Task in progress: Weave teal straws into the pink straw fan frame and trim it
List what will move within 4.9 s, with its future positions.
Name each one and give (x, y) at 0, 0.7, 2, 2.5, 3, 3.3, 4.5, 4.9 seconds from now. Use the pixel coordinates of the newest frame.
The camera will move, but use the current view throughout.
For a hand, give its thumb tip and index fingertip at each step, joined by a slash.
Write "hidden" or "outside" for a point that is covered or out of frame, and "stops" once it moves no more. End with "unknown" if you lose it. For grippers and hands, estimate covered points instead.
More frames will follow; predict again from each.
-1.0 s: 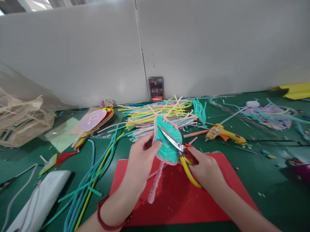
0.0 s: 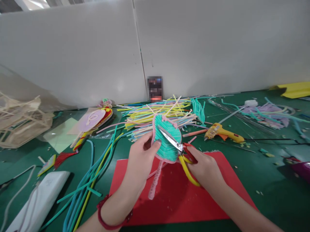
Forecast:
left hand: (161, 140)/(163, 130) (161, 140)/(162, 128) (161, 142)/(162, 128) (161, 142)/(162, 128) (162, 141)/(164, 126) (159, 139)/(160, 125) (156, 135)/(152, 128) (155, 136)/(151, 129)
right hand: (187, 156)/(184, 151) (184, 156)/(184, 148) (185, 157)/(183, 150) (185, 157)/(183, 152) (186, 156)/(184, 151) (180, 158)/(182, 151) (183, 158)/(185, 150) (183, 159)/(183, 150)

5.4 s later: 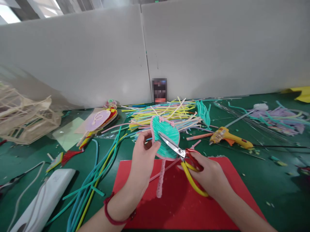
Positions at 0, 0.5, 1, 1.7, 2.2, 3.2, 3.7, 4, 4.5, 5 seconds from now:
scissors with red and yellow handles: (184, 155) (184, 155) (183, 155) (183, 155) (184, 155) (184, 155) (184, 156) (184, 155) (183, 155) (196, 151)
right hand: (185, 164)/(185, 155) (184, 164)/(186, 156) (184, 164)/(186, 156) (183, 165)/(185, 157) (184, 165)/(185, 158) (183, 166)/(187, 156) (183, 166)/(187, 156) (184, 164)/(187, 157) (184, 164)/(185, 159) (188, 159)/(196, 161)

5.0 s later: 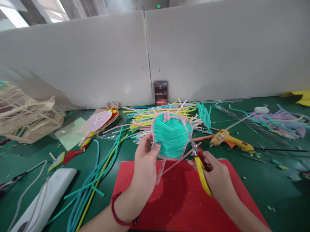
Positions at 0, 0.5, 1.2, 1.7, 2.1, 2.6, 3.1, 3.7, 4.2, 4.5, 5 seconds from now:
teal woven fan with pink frame and handle: (171, 136) (181, 144) (173, 144) (154, 144) stops
scissors with red and yellow handles: (196, 153) (207, 147) (209, 147) (190, 155) (189, 157) stops
left hand: (162, 142)/(158, 134) (176, 150)/(171, 141) (166, 139)/(166, 133) (149, 134)/(152, 134) (150, 135)/(152, 135) (151, 136)/(151, 139) (152, 137)/(150, 140) (152, 135)/(152, 137) stops
right hand: (189, 160)/(196, 163) (194, 155)/(200, 154) (198, 154)/(198, 149) (196, 164)/(193, 155) (195, 166)/(192, 155) (195, 165)/(191, 155) (194, 164)/(191, 155) (194, 164)/(191, 156) (193, 162)/(192, 153) (190, 164)/(191, 153) (185, 164)/(191, 153)

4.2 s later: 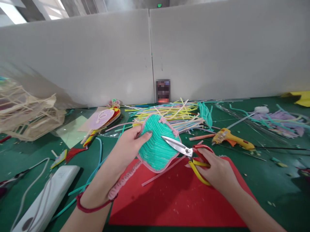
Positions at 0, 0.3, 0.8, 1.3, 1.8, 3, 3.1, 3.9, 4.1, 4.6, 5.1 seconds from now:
right hand: (196, 160)/(195, 151) (192, 161)/(194, 151) (189, 162)/(194, 150) (195, 160)/(194, 152) (195, 162)/(192, 151) (193, 160)/(192, 152) stops

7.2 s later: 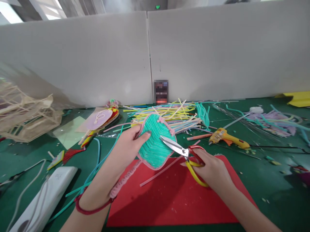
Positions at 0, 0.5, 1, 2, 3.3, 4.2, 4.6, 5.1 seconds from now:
teal woven fan with pink frame and handle: (156, 140) hidden hidden (156, 135) (163, 134) stops
scissors with red and yellow handles: (187, 154) (187, 154) (187, 154) (196, 149) (198, 148) (190, 151) (188, 152) (186, 153)
right hand: (192, 159)/(190, 152) (192, 159)/(190, 152) (194, 159)/(190, 152) (189, 156)/(193, 153) (192, 155)/(197, 150) (189, 157)/(193, 148) (186, 159)/(191, 151) (188, 159)/(189, 153)

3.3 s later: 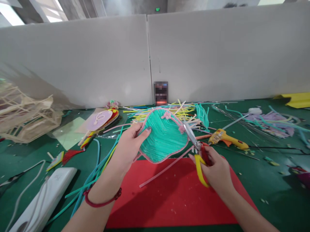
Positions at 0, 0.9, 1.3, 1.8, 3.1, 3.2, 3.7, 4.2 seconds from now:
teal woven fan with pink frame and handle: (163, 135) (162, 136) (162, 136) (162, 137) (164, 135) (164, 135) (169, 136) (168, 137)
scissors with red and yellow handles: (198, 149) (189, 152) (187, 153) (185, 154) (187, 151) (187, 151) (198, 148) (192, 152)
left hand: (153, 128)/(153, 125) (156, 130)/(156, 125) (158, 134)/(158, 127) (159, 134)/(158, 128) (160, 134)/(159, 129) stops
right hand: (192, 155)/(196, 151) (189, 158)/(193, 149) (185, 160)/(191, 152) (187, 160)/(188, 154) (186, 159)/(189, 151) (186, 159)/(190, 151) (191, 154)/(197, 156) (188, 160)/(192, 157)

